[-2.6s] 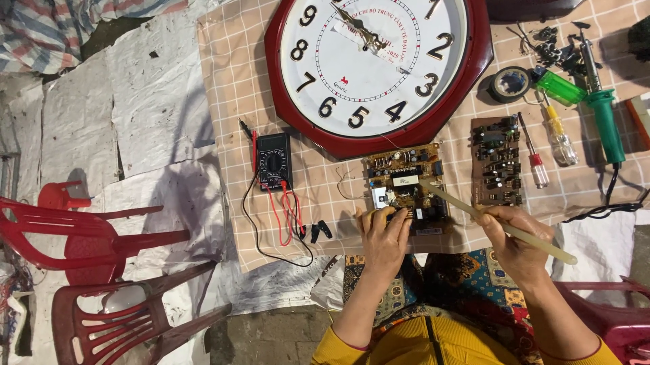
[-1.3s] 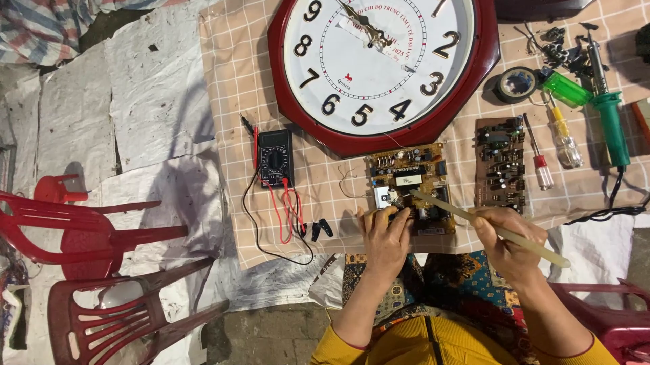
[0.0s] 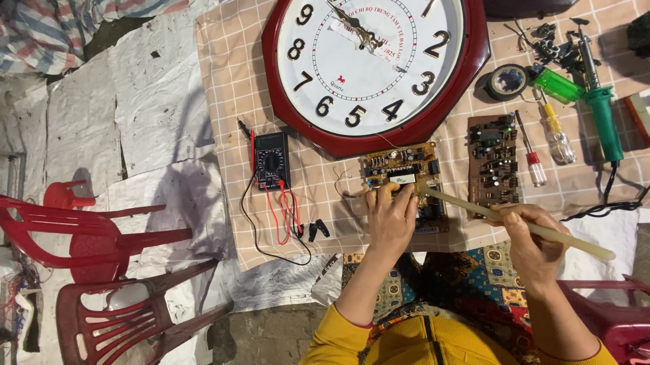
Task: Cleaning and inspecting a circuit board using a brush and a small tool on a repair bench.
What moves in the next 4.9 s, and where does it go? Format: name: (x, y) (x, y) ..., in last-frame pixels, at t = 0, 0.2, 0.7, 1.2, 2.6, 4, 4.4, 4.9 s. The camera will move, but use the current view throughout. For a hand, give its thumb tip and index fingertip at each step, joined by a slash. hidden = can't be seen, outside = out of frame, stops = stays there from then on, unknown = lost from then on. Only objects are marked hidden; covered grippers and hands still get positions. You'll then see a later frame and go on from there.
left hand: (416, 199)/(411, 185) (431, 204)/(420, 186) (409, 198)/(408, 194) (400, 199)/(400, 194) (386, 200)/(383, 199) (419, 192)/(409, 184) (414, 190)/(406, 191) (404, 190)/(401, 191)

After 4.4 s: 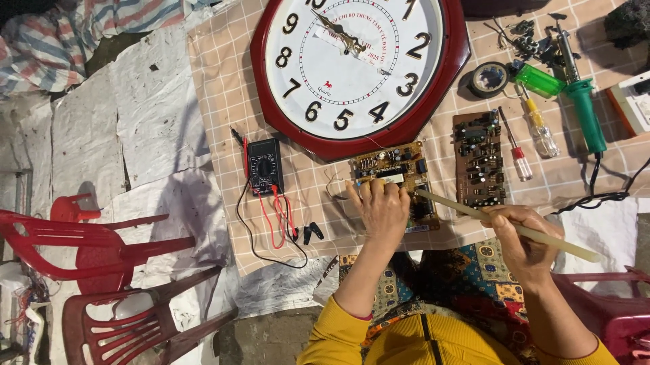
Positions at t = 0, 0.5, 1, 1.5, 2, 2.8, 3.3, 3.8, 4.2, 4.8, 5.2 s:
long pale yellowish stick-handled brush: (505, 223) (505, 224) (503, 224) (503, 224) (504, 224) (506, 225) (500, 225) (497, 226) (489, 226) (474, 216) (472, 211)
left hand: (402, 190)/(395, 191) (393, 191)/(390, 191) (410, 194)/(395, 190) (403, 194)/(399, 191) (402, 190)/(398, 186) (404, 193)/(400, 194) (393, 184)/(391, 187) (404, 188)/(401, 182) (384, 189)/(380, 190) (374, 190)/(372, 187) (369, 190)/(368, 185)
right hand: (495, 217)/(491, 213) (495, 216)/(490, 214) (493, 217)/(489, 215) (495, 218)/(489, 217) (494, 216)/(489, 216) (496, 217)/(491, 216) (491, 219)/(484, 219) (490, 219)/(486, 221) (479, 217)/(477, 216) (455, 210)/(460, 208) (454, 207)/(460, 204)

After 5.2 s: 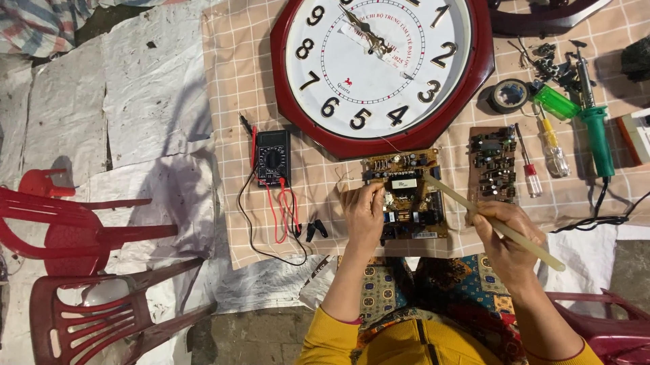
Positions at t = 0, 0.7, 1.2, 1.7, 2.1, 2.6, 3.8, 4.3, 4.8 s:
long pale yellowish stick-handled brush: (493, 221) (488, 228) (491, 230) (490, 230) (485, 230) (489, 231) (479, 238) (486, 236) (481, 240)
left hand: (382, 192)/(381, 187) (382, 195)/(379, 186) (377, 195)/(373, 184) (379, 222)/(367, 209) (375, 227)/(371, 215) (376, 226)/(370, 213) (371, 222)/(370, 212) stops
right hand: (475, 216)/(481, 213) (468, 219)/(473, 216) (469, 220)/(474, 217) (467, 218)/(472, 216) (461, 219)/(467, 215) (463, 217)/(468, 214) (460, 226)/(458, 225) (464, 225)/(464, 222) (455, 231)/(453, 224)

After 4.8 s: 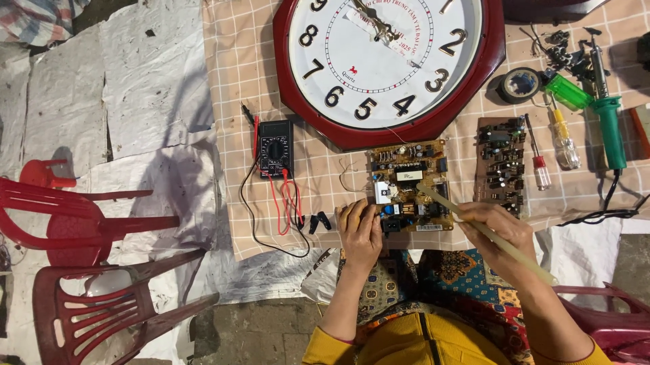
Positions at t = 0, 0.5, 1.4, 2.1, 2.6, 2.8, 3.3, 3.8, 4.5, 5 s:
long pale yellowish stick-handled brush: (490, 236) (494, 227) (494, 233) (501, 234) (501, 232) (502, 231) (496, 232) (487, 233) (472, 244) (473, 244)
left hand: (376, 217)/(376, 206) (376, 217)/(376, 206) (375, 217)/(376, 206) (380, 220)/(375, 206) (401, 236)/(375, 206) stops
right hand: (463, 227)/(461, 220) (468, 217)/(471, 209) (467, 225)/(470, 216) (468, 228)/(472, 215) (467, 222)/(471, 217) (470, 218)/(476, 218) (463, 221)/(467, 216) (454, 223)/(459, 221) (445, 227)/(441, 221) (450, 233)/(447, 228)

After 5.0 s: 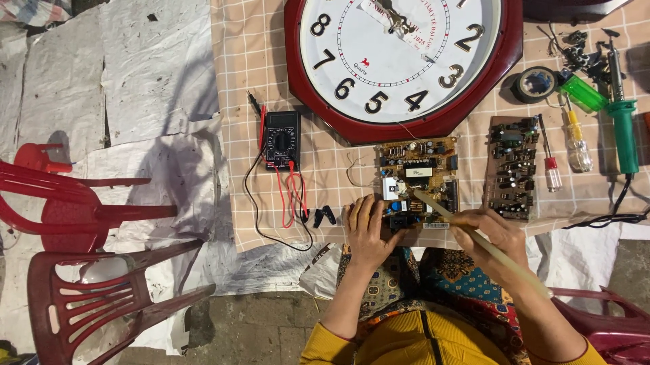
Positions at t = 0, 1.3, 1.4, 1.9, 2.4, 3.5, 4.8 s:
long pale yellowish stick-handled brush: (481, 242) (515, 241) (521, 241) (517, 235) (520, 237) (515, 237) (577, 212)
right hand: (458, 230)/(456, 225) (488, 223)/(490, 228) (489, 221)/(493, 226) (470, 227)/(472, 214) (473, 226)/(474, 223) (472, 223)/(477, 220) (553, 201)/(544, 221)

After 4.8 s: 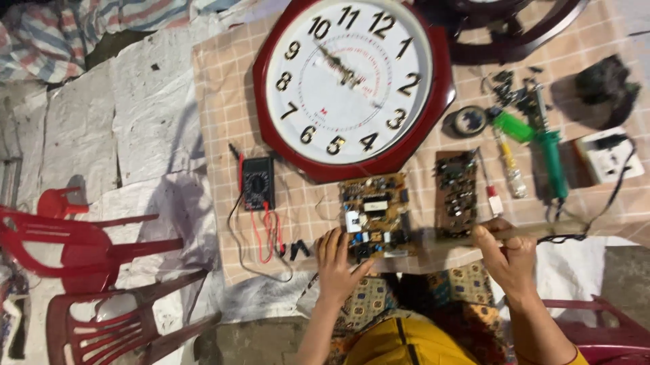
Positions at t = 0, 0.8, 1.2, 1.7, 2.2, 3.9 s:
long pale yellowish stick-handled brush: (500, 234) (482, 181) (491, 175) (492, 161) stops
left hand: (373, 259)/(348, 234) (459, 234)/(453, 214) (466, 234)/(453, 208) (464, 232)/(450, 209) (463, 231)/(451, 209) (457, 234)/(457, 211)
right hand: (478, 227)/(476, 244) (470, 188)/(477, 167) (480, 180)/(486, 162) (479, 176)/(490, 154) (477, 180)/(490, 154) outside

